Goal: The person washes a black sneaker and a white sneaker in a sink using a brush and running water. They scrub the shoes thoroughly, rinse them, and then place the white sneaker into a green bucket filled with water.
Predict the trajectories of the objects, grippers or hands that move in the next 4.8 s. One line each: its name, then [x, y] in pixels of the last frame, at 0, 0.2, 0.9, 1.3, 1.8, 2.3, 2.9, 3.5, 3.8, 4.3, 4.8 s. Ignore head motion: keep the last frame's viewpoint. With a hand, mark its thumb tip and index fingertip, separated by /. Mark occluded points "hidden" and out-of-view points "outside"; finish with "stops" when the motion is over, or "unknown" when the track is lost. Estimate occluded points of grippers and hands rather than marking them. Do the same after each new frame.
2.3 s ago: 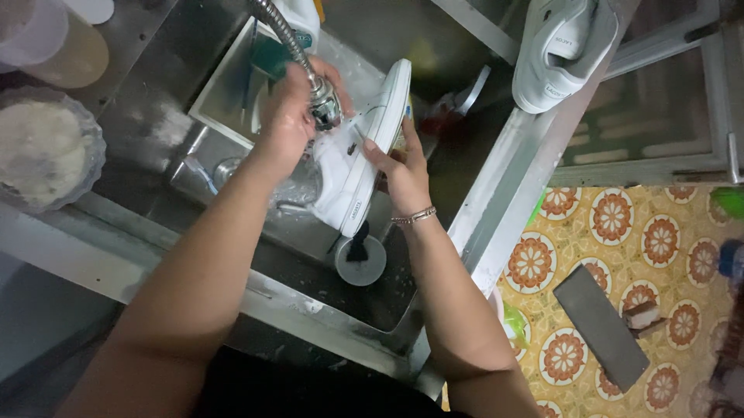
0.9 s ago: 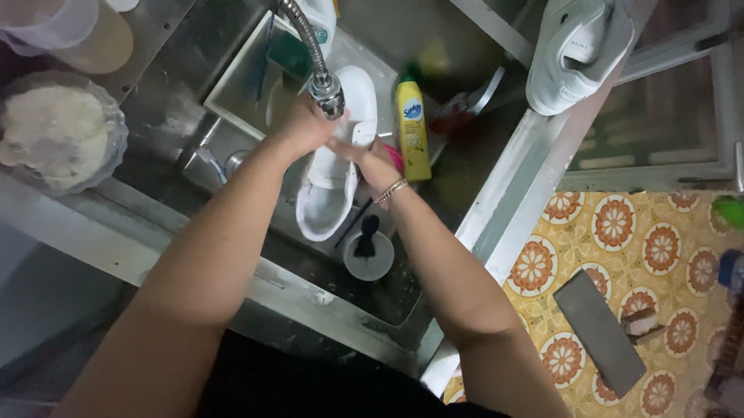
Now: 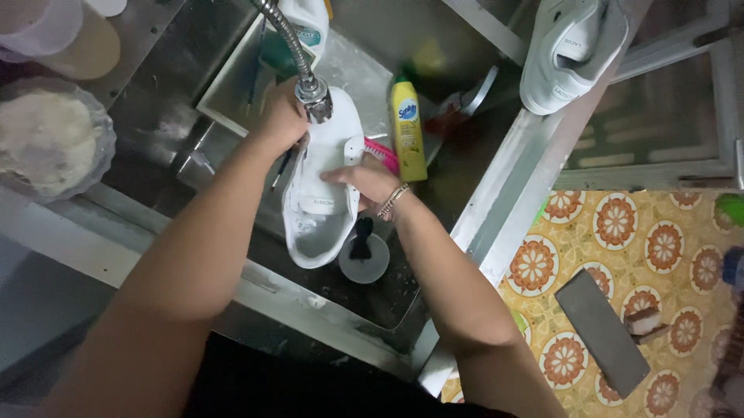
white sneaker with green sole stripe: [323, 176] [322, 175] [328, 163] [345, 135] [340, 151] [361, 111] [382, 106] [390, 103] [416, 84] [369, 125] [397, 116]
left hand: [310, 107]/[313, 94] [348, 124]/[312, 82] [348, 129]/[343, 60] [322, 112]/[323, 107] [310, 117]/[314, 120] [304, 123]/[302, 126] [323, 141]/[322, 122] [310, 127]/[315, 123] [327, 119]/[333, 116] [366, 111]/[379, 108] [350, 130]/[349, 119]
right hand: [323, 177]/[322, 170] [320, 175]/[319, 168] [335, 162]/[333, 146] [359, 131]/[369, 128] [365, 141]/[363, 145] [372, 125]/[380, 121] [392, 121]/[397, 114] [399, 116]/[397, 115] [416, 103]/[431, 94] [379, 152]/[404, 111] [388, 132]/[397, 123]

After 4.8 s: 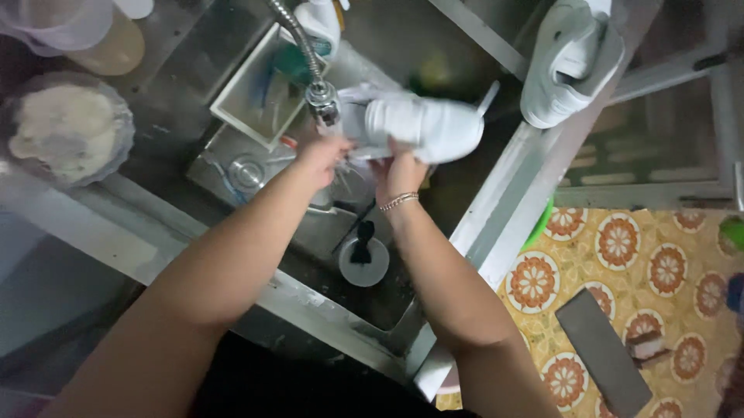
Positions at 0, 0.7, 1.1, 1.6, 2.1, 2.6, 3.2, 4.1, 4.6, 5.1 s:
white sneaker with green sole stripe: [401, 124] [389, 120] [389, 123] [388, 120] [392, 120] [372, 136] [375, 133] [336, 154] [372, 108] [402, 101]
left hand: [355, 136]/[355, 126] [312, 133]/[320, 130] [320, 139]/[316, 117] [319, 134]/[315, 114] [310, 117]/[306, 122] [320, 120]/[318, 109] [325, 137]/[330, 127] [304, 163]/[319, 137] [325, 129]/[327, 132] [336, 143]/[342, 138]
right hand: [392, 139]/[401, 131] [386, 143]/[384, 138] [388, 147]/[383, 140] [375, 144]/[371, 143] [387, 141]/[379, 142] [390, 141]/[379, 145] [396, 131]/[388, 131] [337, 154]/[336, 153] [371, 121]/[399, 113] [402, 109]/[432, 110]

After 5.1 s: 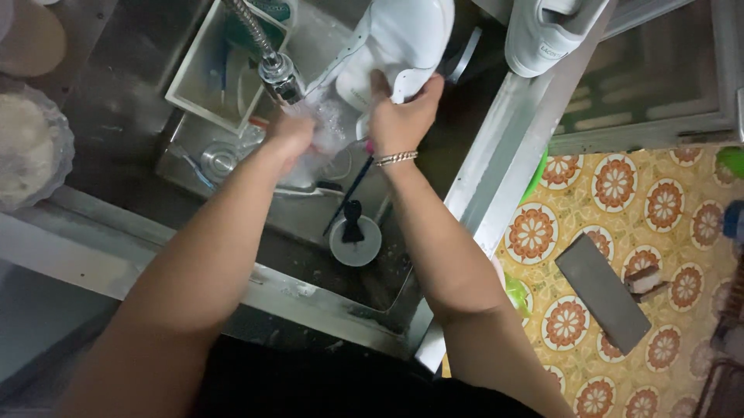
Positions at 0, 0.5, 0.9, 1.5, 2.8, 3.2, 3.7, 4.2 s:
white sneaker with green sole stripe: [378, 64] [408, 63] [404, 101] [346, 96] [437, 138] [444, 182] [388, 210] [472, 266]
left hand: [313, 118]/[319, 112] [349, 90]/[358, 53] [314, 91]/[323, 96] [279, 39]/[293, 17] [317, 100]/[354, 96] [332, 155]/[356, 135] [317, 157]/[348, 154] [451, 177]/[457, 150]
right hand: [376, 73]/[410, 71] [403, 74]/[462, 56] [391, 110]/[451, 114] [374, 108]/[360, 104] [441, 165]/[475, 154] [443, 213]/[471, 184] [401, 269]/[448, 230] [505, 386]/[489, 302]

